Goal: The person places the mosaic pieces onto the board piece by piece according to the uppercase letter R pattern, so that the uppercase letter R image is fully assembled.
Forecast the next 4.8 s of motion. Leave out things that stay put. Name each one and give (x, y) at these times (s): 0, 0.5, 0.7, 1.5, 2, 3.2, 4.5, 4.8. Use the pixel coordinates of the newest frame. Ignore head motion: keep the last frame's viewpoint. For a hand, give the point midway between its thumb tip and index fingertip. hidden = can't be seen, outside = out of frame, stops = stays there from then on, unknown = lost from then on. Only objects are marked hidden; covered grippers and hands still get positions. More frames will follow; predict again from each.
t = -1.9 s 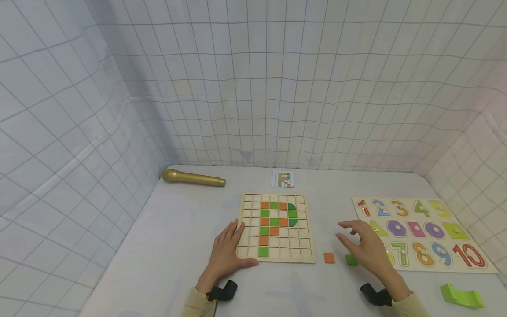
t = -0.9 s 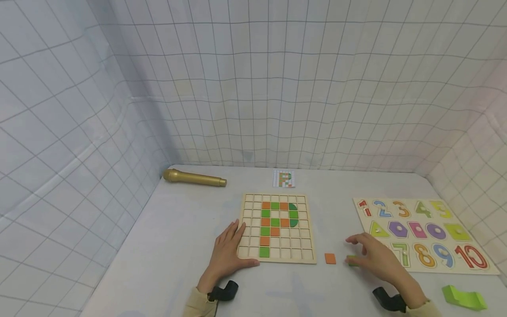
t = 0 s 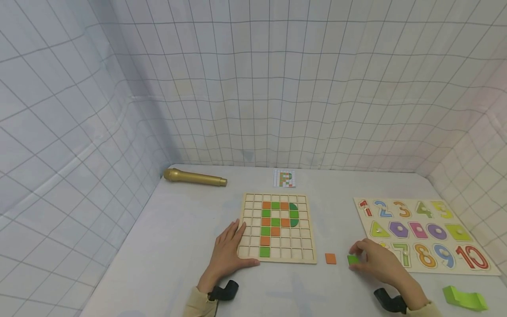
green square mosaic tile: (353, 260) (353, 259) (353, 259) (343, 252) (312, 237) (285, 242) stops
right hand: (341, 261) (341, 262) (341, 261) (333, 253) (303, 239) (278, 240) stops

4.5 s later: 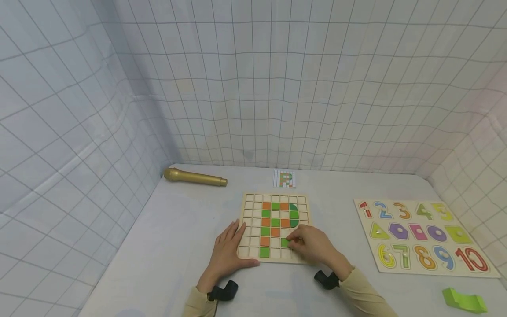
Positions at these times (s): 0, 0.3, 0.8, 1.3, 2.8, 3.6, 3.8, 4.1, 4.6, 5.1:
orange square mosaic tile: hidden hidden hidden hidden (330, 258) (330, 257) (329, 256) (322, 252) (305, 250) (298, 250)
right hand: (280, 243) (280, 242) (288, 236) (299, 238) (319, 259) (319, 257) (317, 256) (310, 252) (295, 250) (287, 250)

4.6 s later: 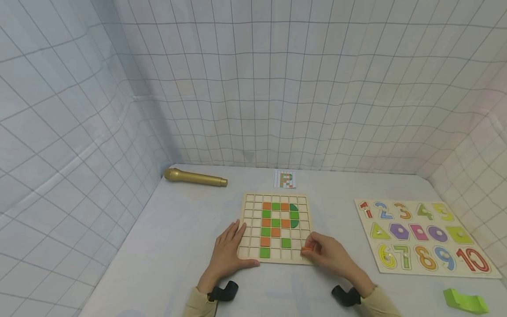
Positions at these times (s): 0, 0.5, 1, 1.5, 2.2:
orange square mosaic tile: (306, 250) (299, 250) (298, 253) stops

